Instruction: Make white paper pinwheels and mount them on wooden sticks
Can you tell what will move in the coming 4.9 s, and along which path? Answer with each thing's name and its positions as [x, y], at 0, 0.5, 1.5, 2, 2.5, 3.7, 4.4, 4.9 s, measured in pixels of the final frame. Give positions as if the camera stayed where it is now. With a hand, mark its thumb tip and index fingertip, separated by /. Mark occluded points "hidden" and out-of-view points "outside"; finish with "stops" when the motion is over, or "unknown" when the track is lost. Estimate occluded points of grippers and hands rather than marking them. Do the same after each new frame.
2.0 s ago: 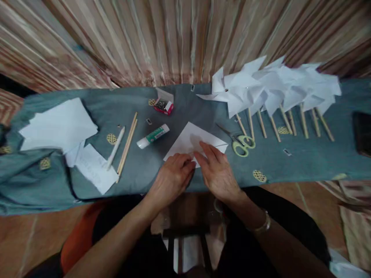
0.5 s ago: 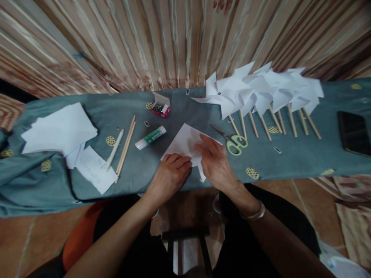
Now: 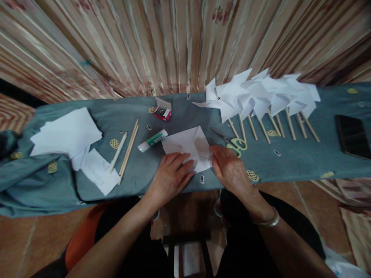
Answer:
white paper pinwheel: [188, 151] [197, 155] [201, 155] stops
left hand: [191, 172]/[193, 163] [198, 179]/[199, 177] [201, 184]/[206, 178] [201, 185]/[205, 178] stops
right hand: [214, 158]/[207, 149] [229, 165]/[215, 156] [209, 167]/[209, 168] [208, 168]/[208, 168] [209, 169]/[198, 160] [209, 170]/[195, 162] [212, 169]/[199, 161] [206, 169]/[194, 162]

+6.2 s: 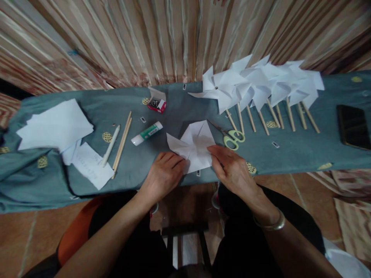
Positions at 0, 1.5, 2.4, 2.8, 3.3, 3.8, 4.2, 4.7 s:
left hand: [186, 168]/[189, 165] [185, 174]/[187, 172] [190, 175]/[197, 168] [191, 175]/[196, 169] [191, 175]/[196, 168] [191, 175]/[195, 169] [194, 174]/[197, 168] [194, 174]/[197, 168]
right hand: [215, 157]/[205, 150] [204, 166]/[204, 165] [200, 157]/[199, 158] [201, 157]/[199, 157] [199, 157]/[191, 153] [199, 163]/[188, 153] [199, 158]/[190, 154] [200, 158]/[190, 153]

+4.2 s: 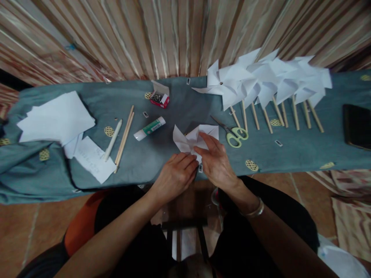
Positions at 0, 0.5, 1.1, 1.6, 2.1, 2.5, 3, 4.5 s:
left hand: [197, 170]/[200, 164] [197, 170]/[200, 164] [196, 169]/[199, 164] [177, 156]/[183, 153] [198, 173]/[200, 166] [194, 169]/[197, 166] [194, 168]/[196, 166] [198, 173]/[200, 168]
right hand: [202, 155]/[193, 150] [202, 154]/[192, 149] [216, 139]/[210, 121] [216, 140]/[211, 130] [217, 144]/[215, 133] [230, 151]/[218, 145] [225, 161]/[215, 156] [204, 152]/[203, 153]

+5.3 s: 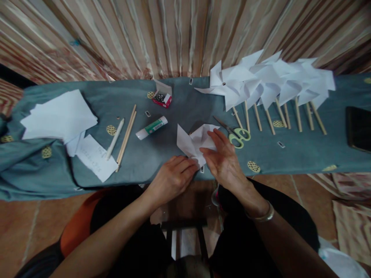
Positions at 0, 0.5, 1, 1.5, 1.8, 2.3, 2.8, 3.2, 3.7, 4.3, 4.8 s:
white paper pinwheel: [198, 146] [196, 147] [197, 145] [197, 145] [197, 145] [197, 144] [197, 145] [195, 144] [193, 144] [190, 145] [186, 142]
left hand: [195, 173]/[199, 170] [182, 153]/[185, 150] [191, 145]/[191, 147] [192, 145]/[191, 147] [192, 145]/[191, 147] [193, 145]/[193, 147] [192, 143]/[193, 138] [179, 140]/[176, 124] [181, 142]/[177, 131] [181, 141]/[190, 142] [190, 154]/[183, 140]
right hand: [205, 154]/[200, 153] [205, 153]/[199, 153] [207, 153]/[198, 151] [207, 154]/[199, 151] [207, 154]/[199, 152] [208, 154]/[198, 147] [208, 157]/[197, 149] [207, 162]/[197, 148] [206, 152]/[195, 151] [199, 155]/[189, 151] [182, 176]/[185, 147]

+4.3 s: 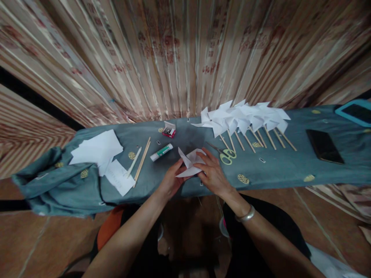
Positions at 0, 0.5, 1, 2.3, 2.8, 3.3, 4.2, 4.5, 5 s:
white paper pinwheel: [191, 162] [187, 159] [184, 162] [178, 162] [149, 150] [120, 144] [120, 141] [123, 142] [132, 145]
left hand: [185, 159]/[191, 160] [190, 166]/[186, 158] [187, 167]/[184, 162] [177, 167]/[174, 161] [151, 154]/[147, 149] [123, 147]/[116, 141] [121, 145]/[117, 141] [123, 146]/[121, 142] [131, 149]/[129, 144]
right hand: [198, 170]/[191, 168] [187, 187]/[188, 163] [187, 187]/[186, 165] [193, 168]/[207, 142] [223, 145]/[219, 142] [192, 149]/[193, 148] [167, 131]/[168, 129] [168, 132]/[167, 129] [164, 132]/[165, 130]

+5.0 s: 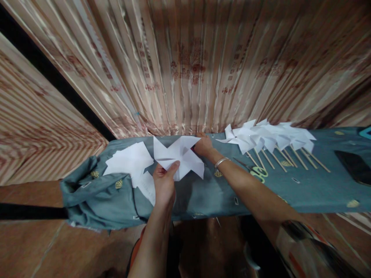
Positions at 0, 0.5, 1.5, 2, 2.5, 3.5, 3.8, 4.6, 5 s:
white paper pinwheel: [178, 157] [178, 156] [196, 156] [192, 156] [207, 166] [210, 165] [186, 157] [194, 165] [199, 166]
small metal thumbtack: hidden hidden hidden hidden hidden [202, 146] [206, 151] [220, 172] [223, 175]
left hand: [180, 161]/[173, 156] [181, 161]/[175, 155] [201, 161]/[193, 156] [197, 160]/[189, 155] [208, 170]/[203, 165] [210, 168]/[205, 164] [190, 162]/[183, 158] [196, 168]/[189, 164] [202, 170]/[194, 164]

